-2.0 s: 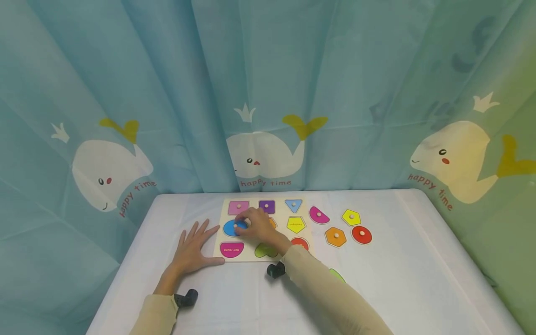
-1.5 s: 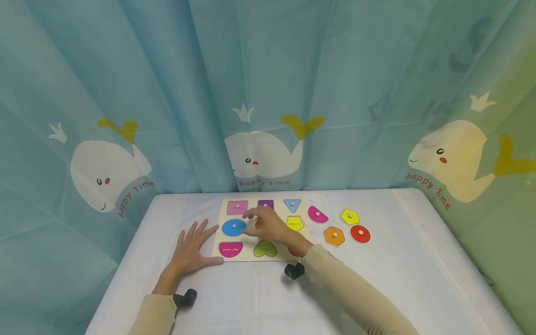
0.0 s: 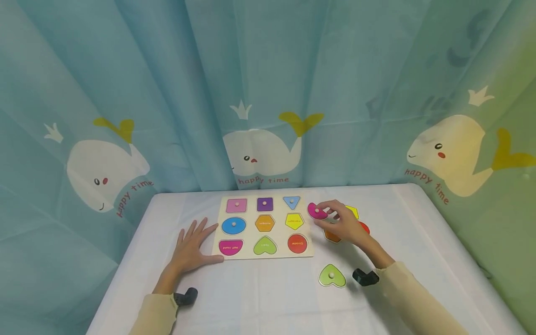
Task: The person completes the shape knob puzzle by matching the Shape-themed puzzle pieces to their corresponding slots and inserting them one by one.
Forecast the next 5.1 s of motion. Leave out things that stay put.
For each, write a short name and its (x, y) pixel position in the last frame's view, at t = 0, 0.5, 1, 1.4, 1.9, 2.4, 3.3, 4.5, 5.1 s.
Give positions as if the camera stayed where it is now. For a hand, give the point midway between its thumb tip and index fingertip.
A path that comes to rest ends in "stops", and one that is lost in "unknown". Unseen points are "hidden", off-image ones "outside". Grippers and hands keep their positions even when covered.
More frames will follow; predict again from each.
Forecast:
orange hexagon puzzle piece: (332, 234) (332, 234) (332, 234) (333, 232) (333, 232) (333, 232) (326, 221) (292, 213) (270, 219)
right hand: (316, 217) (328, 225) (330, 232) (333, 232) (333, 232) (334, 232) (326, 223) (292, 214) (271, 219)

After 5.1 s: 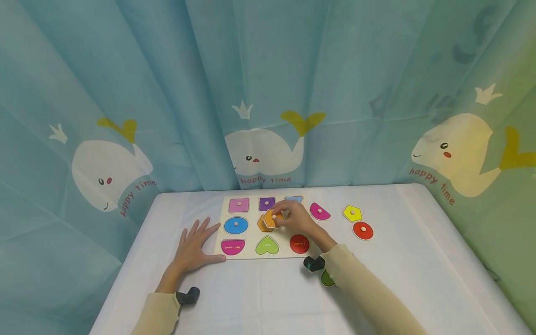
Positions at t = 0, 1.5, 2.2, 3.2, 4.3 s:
right hand: (273, 219) (267, 224) (266, 223) (293, 204) (350, 206)

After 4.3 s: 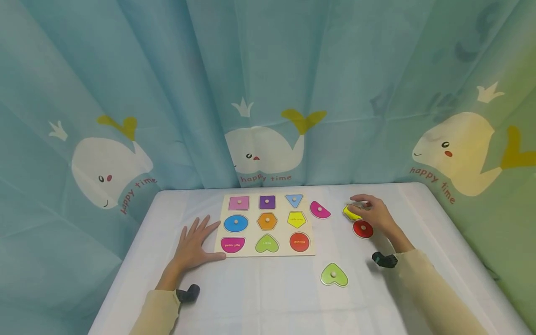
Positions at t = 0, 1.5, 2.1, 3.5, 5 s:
yellow pentagon puzzle piece: (353, 212) (352, 212) (348, 206) (301, 215) (297, 219)
right hand: (351, 205) (354, 212) (348, 205) (301, 214) (296, 220)

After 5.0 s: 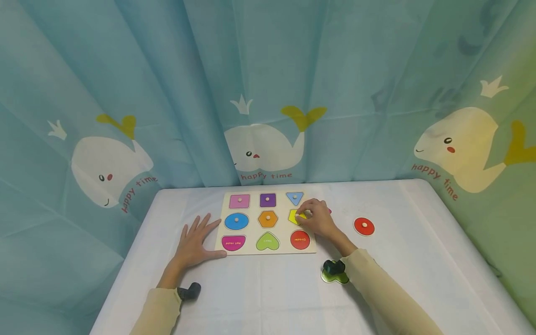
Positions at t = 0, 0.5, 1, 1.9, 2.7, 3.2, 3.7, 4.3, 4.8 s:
magenta semicircle puzzle piece: (324, 209) (324, 209) (324, 209) (324, 209) (319, 207) (320, 208) (320, 208) (319, 202) (312, 194)
right hand: (296, 218) (297, 218) (302, 211) (319, 208) (321, 208) (321, 208) (321, 209) (320, 200) (312, 193)

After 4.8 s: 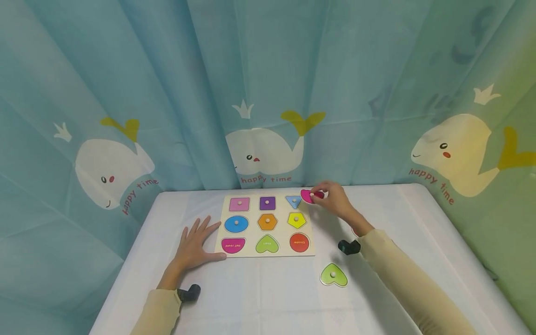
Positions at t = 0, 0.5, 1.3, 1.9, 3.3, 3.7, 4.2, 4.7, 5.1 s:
magenta semicircle puzzle piece: (312, 196) (300, 194) (268, 204) (245, 224) (233, 245) stops
right hand: (312, 196) (300, 195) (267, 204) (243, 223) (231, 244) (231, 244) (230, 244) (238, 238) (252, 235)

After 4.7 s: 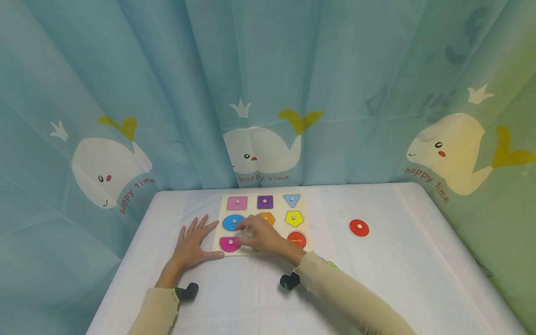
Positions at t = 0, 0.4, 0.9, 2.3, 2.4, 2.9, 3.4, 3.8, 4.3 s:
right hand: (236, 237) (250, 234) (278, 235) (328, 272) stops

